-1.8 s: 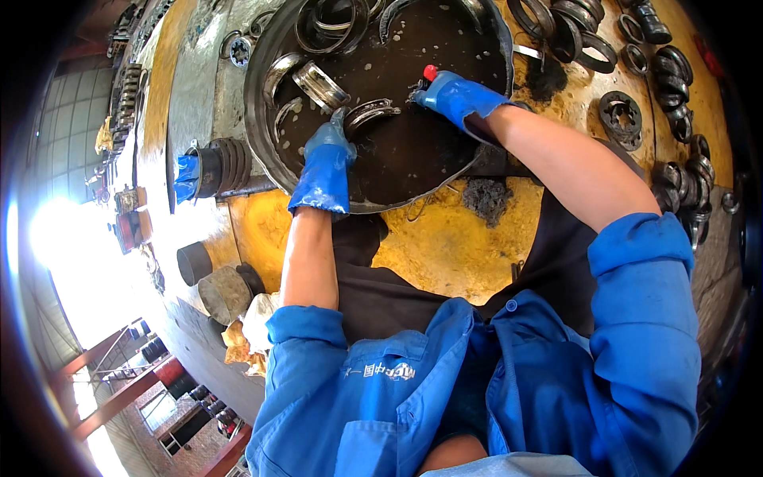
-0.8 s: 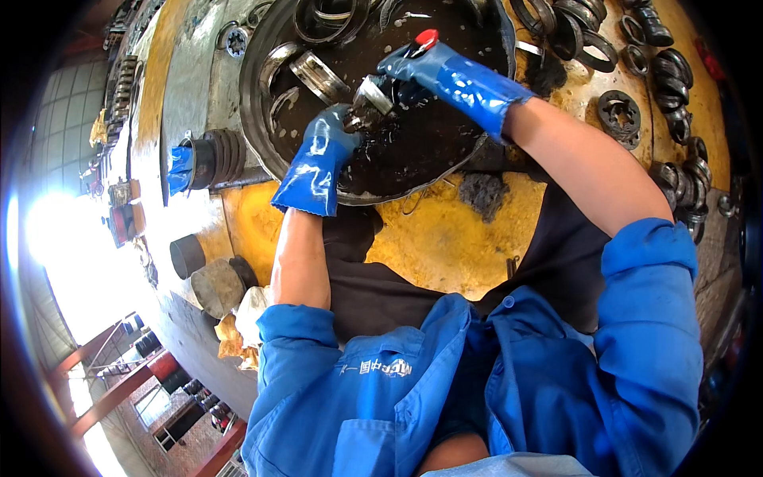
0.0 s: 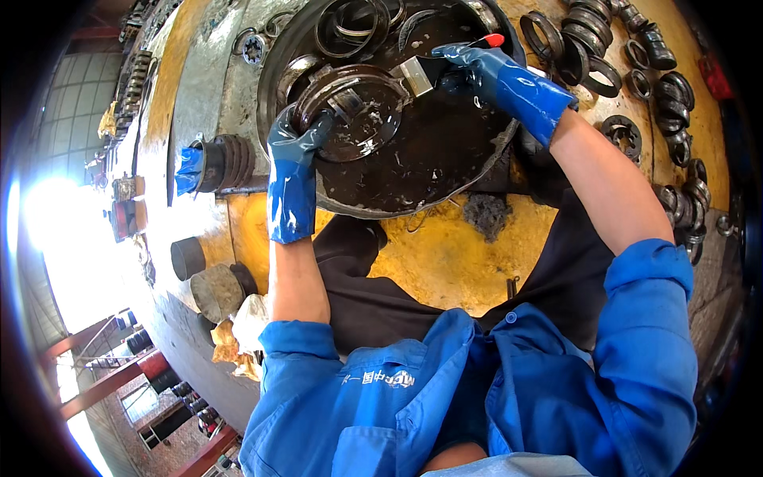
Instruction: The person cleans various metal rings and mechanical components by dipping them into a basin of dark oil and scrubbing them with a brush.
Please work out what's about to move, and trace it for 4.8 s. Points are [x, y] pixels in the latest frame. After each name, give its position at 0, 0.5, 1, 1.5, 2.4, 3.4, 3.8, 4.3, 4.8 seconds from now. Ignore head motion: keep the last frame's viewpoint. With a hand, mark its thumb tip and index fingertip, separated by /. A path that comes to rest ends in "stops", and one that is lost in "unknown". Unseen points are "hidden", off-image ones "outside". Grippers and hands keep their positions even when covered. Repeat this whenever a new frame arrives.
paintbrush with red-tipped handle: [439, 67] [433, 72] [425, 25] [425, 69] [426, 84] [430, 58] [405, 71] [381, 95] [440, 33]
large thin steel ring: [351, 112] [337, 96] [340, 93] [332, 95] [348, 108] [379, 126] [393, 131] [399, 144] [420, 121]
left hand: [328, 120]/[317, 100] [304, 113]/[296, 104] [306, 120]/[302, 115] [309, 122]/[305, 119] [306, 115]/[304, 114] [349, 122]/[339, 114] [364, 127]/[354, 110] [379, 136]/[367, 119] [366, 110]/[360, 103]
right hand: [446, 70]/[432, 53] [437, 61]/[429, 59] [441, 48]/[433, 44] [425, 63]/[417, 55] [422, 94]/[411, 83] [427, 67]/[418, 51] [407, 81]/[398, 68] [390, 105]/[374, 91] [444, 22]/[441, 17]

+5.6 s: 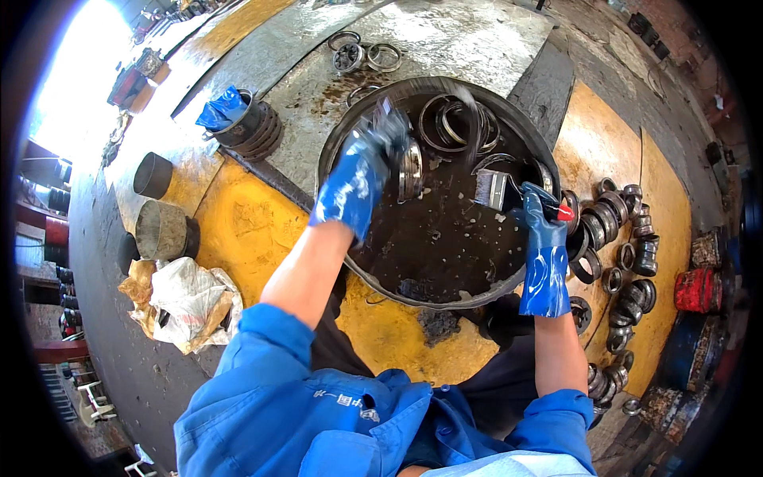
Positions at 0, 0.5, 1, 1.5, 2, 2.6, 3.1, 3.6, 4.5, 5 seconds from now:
paintbrush with red-tipped handle: [517, 197] [504, 201] [485, 214] [466, 236] [471, 226] [471, 223] [473, 231] [480, 233] [482, 225] [490, 220]
large thin steel ring: [432, 125] [409, 59] [409, 59] [409, 59] [409, 59] [409, 59] [409, 59] [409, 59] [409, 59] hidden
wide grooved steel ring: [364, 160] [364, 160] [364, 160] [364, 160] [364, 160] hidden hidden hidden [395, 195] [400, 217]
left hand: [408, 145]/[405, 132] [393, 142]/[391, 135] [403, 160]/[394, 158] [426, 189]/[422, 189] [408, 186]/[412, 187] [402, 173]/[405, 169] [371, 175]/[352, 161] [352, 195]/[350, 179] [376, 190]/[372, 187] [389, 222]/[392, 194]
right hand: [524, 201]/[525, 192] [510, 201]/[512, 190] [482, 218]/[484, 207] [466, 238]/[465, 226] [468, 229]/[468, 223] [471, 227]/[472, 225] [472, 233]/[473, 227] [480, 235]/[480, 229] [487, 234]/[486, 225] [486, 236]/[488, 228]

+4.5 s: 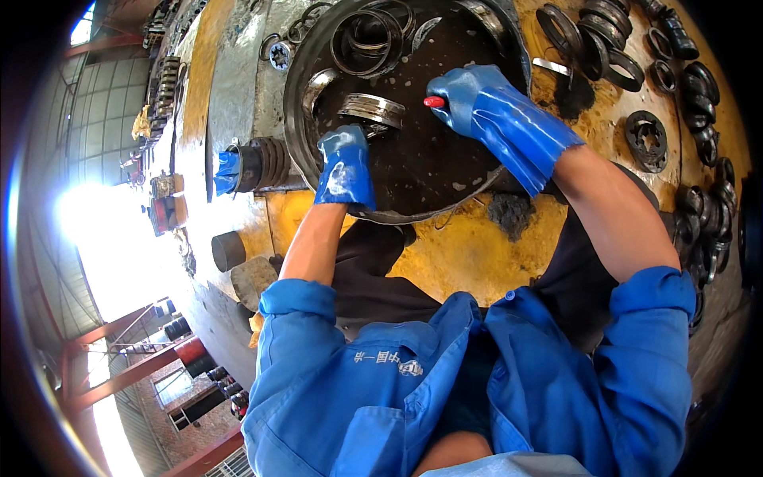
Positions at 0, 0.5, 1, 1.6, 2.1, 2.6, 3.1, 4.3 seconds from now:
paintbrush with red-tipped handle: [434, 103] [434, 93] [447, 97] [436, 115] [423, 137] [432, 163] [435, 104] [406, 114]
wide grooved steel ring: [372, 131] [382, 145] [389, 149] [422, 150] [409, 172] [422, 151] [424, 156] [440, 147]
left hand: [355, 140]/[352, 140] [381, 157]/[365, 133] [403, 161]/[390, 142] [433, 161]/[416, 133] [415, 160]/[421, 146] [413, 146]/[429, 146] [409, 147]/[421, 145] [412, 140]/[423, 138]
right hand: [444, 108]/[440, 100] [441, 110]/[442, 101] [444, 104]/[452, 96] [431, 122]/[441, 116] [421, 147]/[424, 139] [430, 180]/[423, 171] [433, 112]/[430, 103] [404, 116]/[412, 109]

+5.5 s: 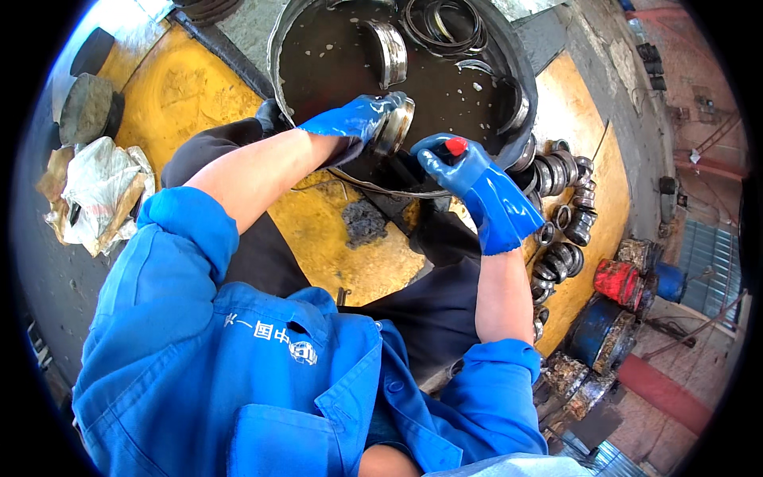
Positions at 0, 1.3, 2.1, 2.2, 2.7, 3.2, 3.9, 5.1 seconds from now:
paintbrush with red-tipped handle: [434, 153] [428, 115] [404, 113] [400, 112] [400, 113] [395, 111] [399, 112] [449, 119]
wide grooved steel ring: [386, 52] [386, 52] [386, 52] [386, 52] [383, 64] [349, 37] [340, 10] [340, 10]
wide grooved steel ring: [392, 126] [384, 117] [369, 111] [367, 111] [367, 111] [364, 109] [369, 108] [404, 124]
left hand: [402, 103]/[408, 112] [355, 126]/[370, 97] [352, 109]/[366, 74] [348, 79]/[363, 37] [372, 57]/[394, 54] [333, 40]/[340, 19] [354, 109]/[369, 68] [388, 139]/[393, 113]
right hand: [425, 157]/[421, 150] [424, 111]/[423, 106] [400, 122]/[401, 109] [396, 120]/[396, 111] [394, 125]/[395, 116] [388, 132]/[390, 112] [398, 123]/[399, 114] [444, 118]/[448, 123]

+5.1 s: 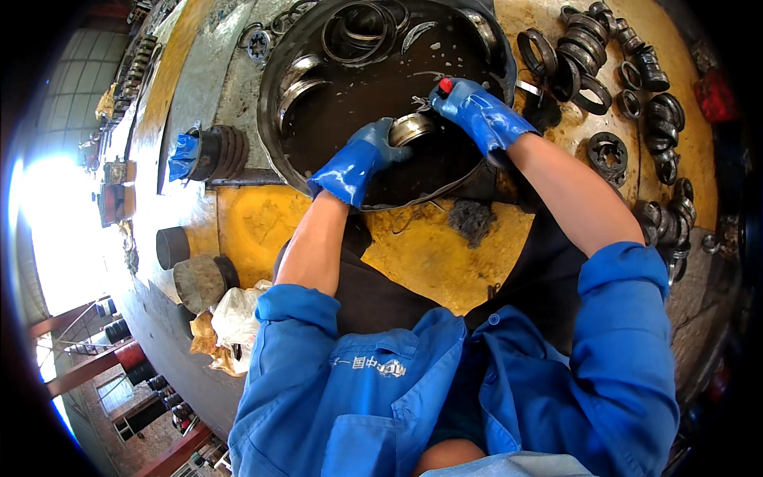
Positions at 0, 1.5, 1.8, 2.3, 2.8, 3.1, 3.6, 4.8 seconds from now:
paintbrush with red-tipped handle: [436, 94] [405, 103] [430, 88] [408, 110] [430, 104] [403, 114] [437, 101] [396, 123]
wide grooved steel ring: [411, 130] [394, 135] [404, 129] [394, 134] [400, 132] [400, 134] [402, 131] [402, 128]
left hand: [409, 153]/[398, 130] [397, 165]/[390, 130] [396, 165]/[387, 134] [396, 159]/[389, 127] [396, 157]/[383, 140] [405, 154]/[394, 126] [393, 160]/[384, 139] [402, 152]/[395, 135]
right hand: [431, 98]/[440, 97] [399, 99]/[411, 100] [423, 92]/[431, 93] [401, 109]/[406, 108] [423, 106]/[438, 108] [396, 112]/[397, 108] [430, 99]/[445, 106] [391, 121]/[388, 116]

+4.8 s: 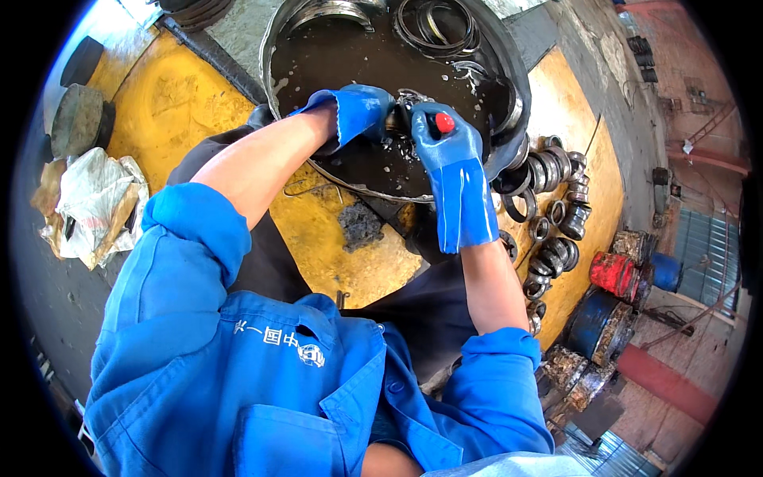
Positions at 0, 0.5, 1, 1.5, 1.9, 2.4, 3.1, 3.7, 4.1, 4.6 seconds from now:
paintbrush with red-tipped handle: [420, 120] [447, 134] [442, 124] [405, 126] [432, 124] [418, 119] [435, 119] [438, 122] [424, 117] [448, 117]
right hand: [418, 116]/[419, 109] [446, 127]/[448, 125] [442, 118]/[442, 113] [400, 122]/[402, 114] [438, 116]/[440, 129] [416, 115]/[419, 111] [435, 111]/[436, 115] [438, 118]/[441, 123] [421, 112]/[422, 108] [444, 108]/[447, 107]

